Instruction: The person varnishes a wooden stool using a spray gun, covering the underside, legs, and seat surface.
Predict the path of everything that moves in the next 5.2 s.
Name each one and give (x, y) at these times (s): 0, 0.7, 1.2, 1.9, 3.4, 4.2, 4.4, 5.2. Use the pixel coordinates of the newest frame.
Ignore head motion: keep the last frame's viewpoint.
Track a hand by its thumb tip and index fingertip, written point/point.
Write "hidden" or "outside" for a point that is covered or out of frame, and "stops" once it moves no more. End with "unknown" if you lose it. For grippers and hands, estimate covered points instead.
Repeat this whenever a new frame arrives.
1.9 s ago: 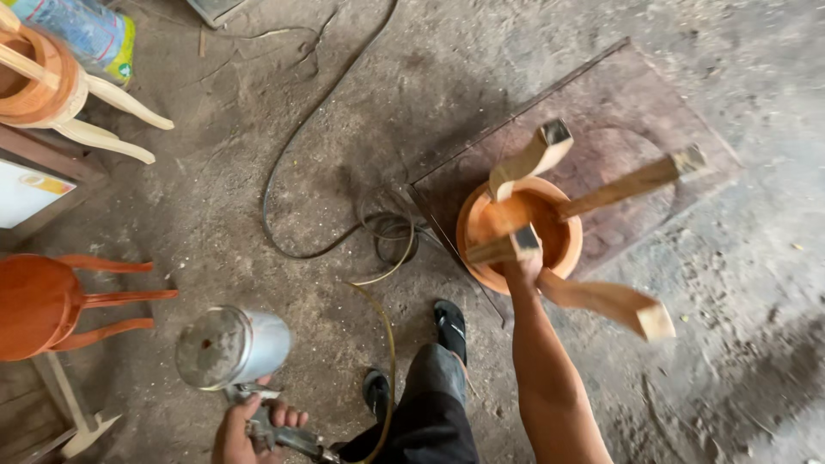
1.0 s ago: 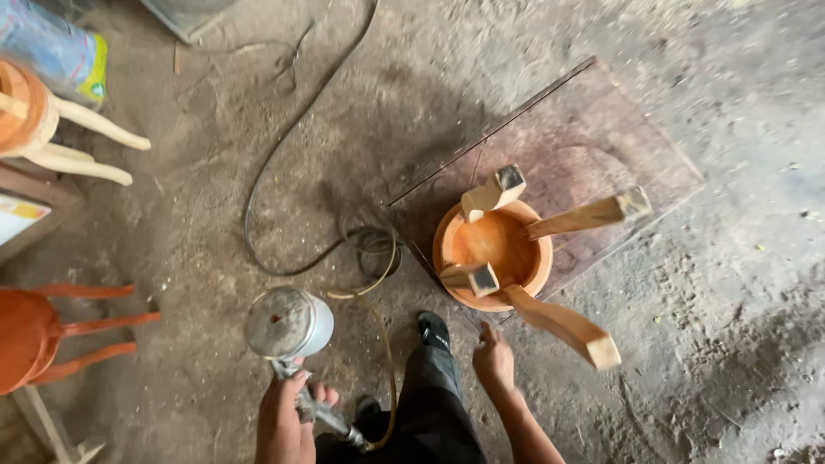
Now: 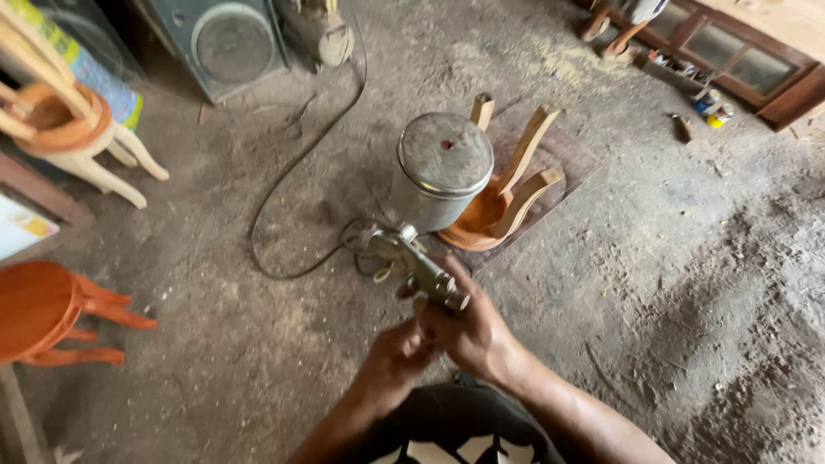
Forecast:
metal spray gun with paint cup: (418, 229) (454, 260) outside (688, 292) (546, 249) (543, 211) (540, 216) (559, 231)
long yellow air hose: (378, 273) (405, 324) (369, 415) (218, 321) (459, 328) (437, 314) (429, 315) (401, 335)
left hand: (434, 344)/(440, 336) (476, 402)/(480, 393) (337, 402)/(348, 394) (96, 335)/(109, 322) (518, 366)/(516, 332) (537, 329)/(535, 294) (531, 330)/(532, 294) (534, 339)/(539, 317)
right hand: (421, 307)/(413, 259) (457, 337)/(443, 331) (806, 324)/(796, 266) (640, 359)/(644, 312) (552, 320)/(537, 291) (529, 276)/(518, 269) (524, 281)/(514, 272) (534, 291)/(521, 280)

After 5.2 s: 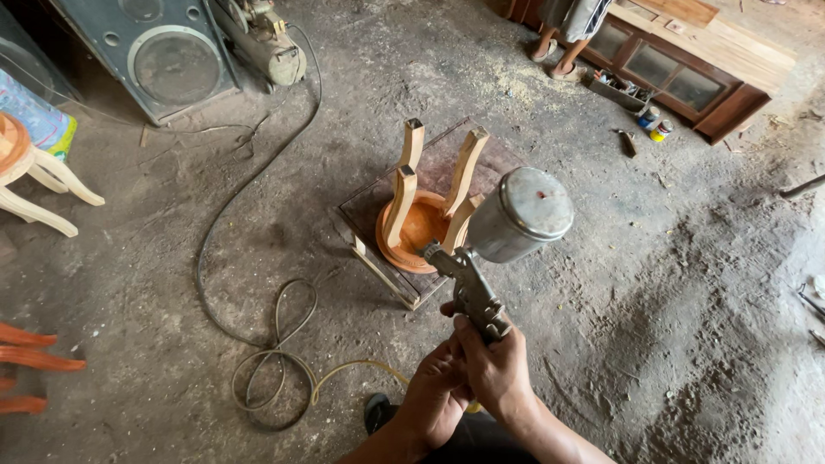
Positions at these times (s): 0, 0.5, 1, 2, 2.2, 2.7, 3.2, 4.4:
metal spray gun with paint cup: (480, 258) (465, 246) (471, 251) (475, 247) (477, 246) (497, 253) stops
left hand: (468, 366)/(472, 342) (456, 362)/(458, 343) (445, 359)/(449, 341) (448, 354)/(454, 350) (451, 353)/(456, 348) (467, 354)/(473, 350) (462, 351)/(469, 344) (477, 343)/(491, 338)
right hand: (459, 319)/(447, 308) (449, 319)/(437, 292) (444, 317)/(438, 295) (449, 311)/(437, 295) (452, 312)/(442, 293) (468, 318)/(456, 299) (466, 316)/(454, 299) (501, 307)/(480, 307)

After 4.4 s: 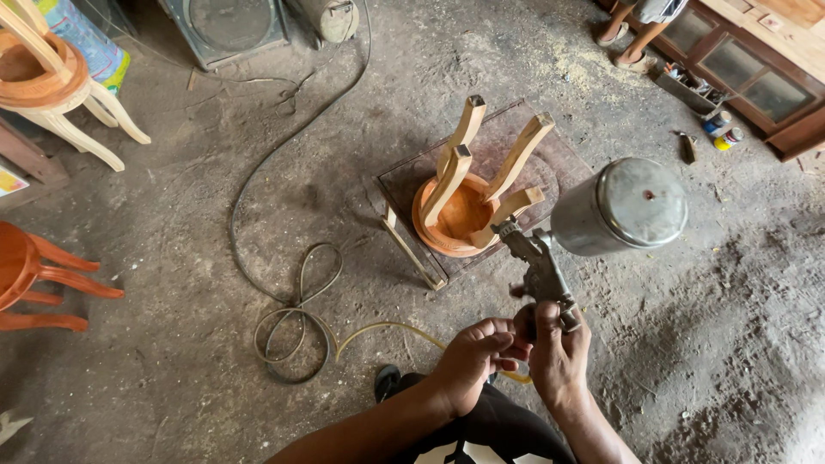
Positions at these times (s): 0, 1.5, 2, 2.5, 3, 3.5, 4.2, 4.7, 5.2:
metal spray gun with paint cup: (557, 240) (565, 164) (489, 173) (443, 188) (470, 161) (500, 129) (440, 170) (429, 184) (514, 171)
long yellow air hose: (357, 333) (465, 396) (422, 400) (412, 389) (412, 383) (419, 371) (416, 369) (413, 355) (432, 344)
left hand: (509, 333)/(523, 330) (525, 339)/(520, 335) (523, 324)/(516, 325) (506, 308)/(495, 306) (512, 288)/(500, 294) (517, 276)/(504, 280) (513, 277)/(506, 278) (503, 274)/(492, 275) (546, 238)/(534, 224)
right hand: (552, 305)/(523, 298) (585, 208)/(562, 191) (507, 206)/(504, 201) (456, 214)/(462, 206) (479, 193)/(482, 190) (512, 170)/(508, 169) (451, 199)/(458, 190) (439, 213)/(447, 199) (523, 216)/(516, 207)

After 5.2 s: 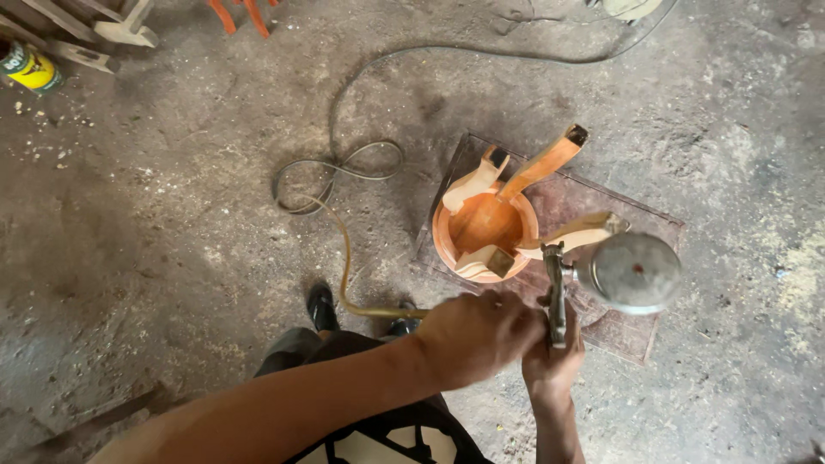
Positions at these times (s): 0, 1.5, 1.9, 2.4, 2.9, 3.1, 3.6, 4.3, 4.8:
metal spray gun with paint cup: (583, 273) (542, 301) (558, 294) (520, 292) (565, 295) (636, 284) (611, 242) (549, 221) (541, 218)
long yellow air hose: (344, 294) (373, 290) (376, 305) (360, 296) (365, 308) (365, 307) (360, 302) (376, 294) (375, 290)
left hand: (513, 342)/(519, 320) (536, 385)/(542, 372) (525, 359)/(552, 347) (513, 376)/(525, 355) (493, 340)/(526, 306) (463, 326)/(475, 292) (473, 329)/(474, 313) (462, 323)/(456, 303) (459, 314)/(457, 298)
right hand: (538, 313)/(546, 301) (514, 360)/(518, 352) (535, 348)/(536, 327) (507, 351)/(500, 340) (535, 344)/(531, 333) (591, 331)/(582, 308) (577, 275)/(581, 279) (533, 254)/(547, 249) (529, 247)/(532, 250)

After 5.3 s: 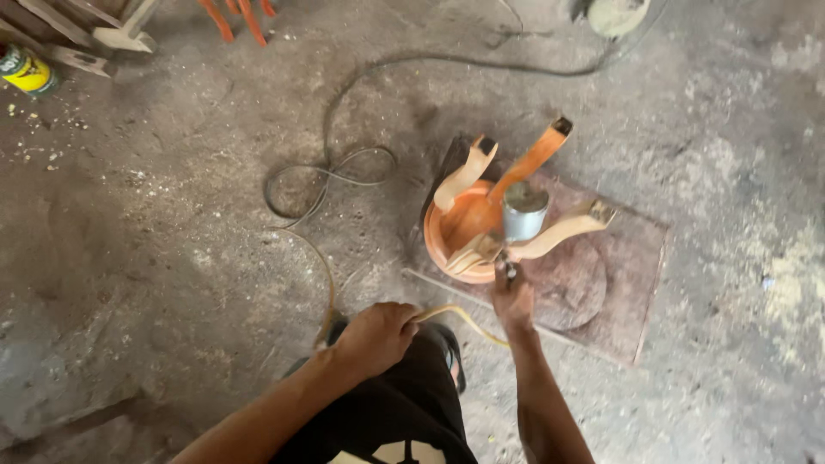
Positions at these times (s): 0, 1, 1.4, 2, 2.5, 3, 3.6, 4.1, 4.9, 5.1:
metal spray gun with paint cup: (516, 235) (417, 226) (403, 224) (447, 233) (418, 224) (405, 230) (401, 230) (415, 223) (453, 296) (483, 322)
long yellow air hose: (331, 303) (257, 376) (273, 374) (256, 369) (258, 380) (287, 358) (284, 349) (282, 347) (267, 333) (206, 351)
left hand: (415, 325)/(415, 319) (330, 381)/(335, 374) (347, 370)/(348, 356) (321, 364)/(322, 364) (329, 374)/(326, 366) (338, 376)/(339, 363) (335, 373)/(334, 362) (334, 370)/(333, 360) (319, 388)/(315, 350) outside/(268, 400)
right hand: (499, 261)/(503, 261) (417, 269)/(426, 267) (401, 256)/(412, 255) (449, 291)/(448, 282) (415, 269)/(420, 265) (402, 259)/(412, 261) (398, 258)/(409, 257) (403, 252)/(416, 259) (441, 338)/(438, 328) (462, 369)/(451, 348)

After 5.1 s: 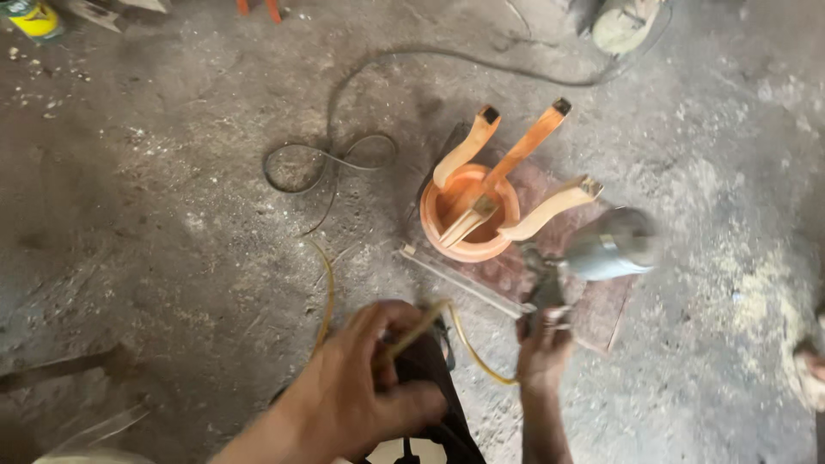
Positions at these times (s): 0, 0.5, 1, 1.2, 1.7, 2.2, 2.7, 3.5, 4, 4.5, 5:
metal spray gun with paint cup: (567, 268) (646, 327) (599, 300) (591, 278) (676, 255) (652, 209) (625, 217) (671, 199) (614, 231) stops
long yellow air hose: (329, 303) (253, 279) (402, 234) (431, 231) (507, 157) (547, 121) (515, 94) (548, 52) (523, 96) stops
left hand: (415, 394)/(406, 332) outside/(371, 389) (385, 234)/(386, 232) (419, 235)/(420, 227) (491, 143)/(501, 142) (548, 84)/(553, 89) (547, 115)/(547, 118) (571, 89)/(569, 92) (546, 121)/(551, 126) stops
right hand: (555, 309)/(533, 299) (661, 345)/(630, 339) (559, 298)/(555, 315) (554, 286)/(548, 301) (615, 244)/(611, 256) (615, 190)/(605, 211) (595, 203)/(587, 221) (637, 175)/(626, 202) (585, 211)/(577, 227) (581, 212)/(575, 227) (576, 216)/(566, 229)

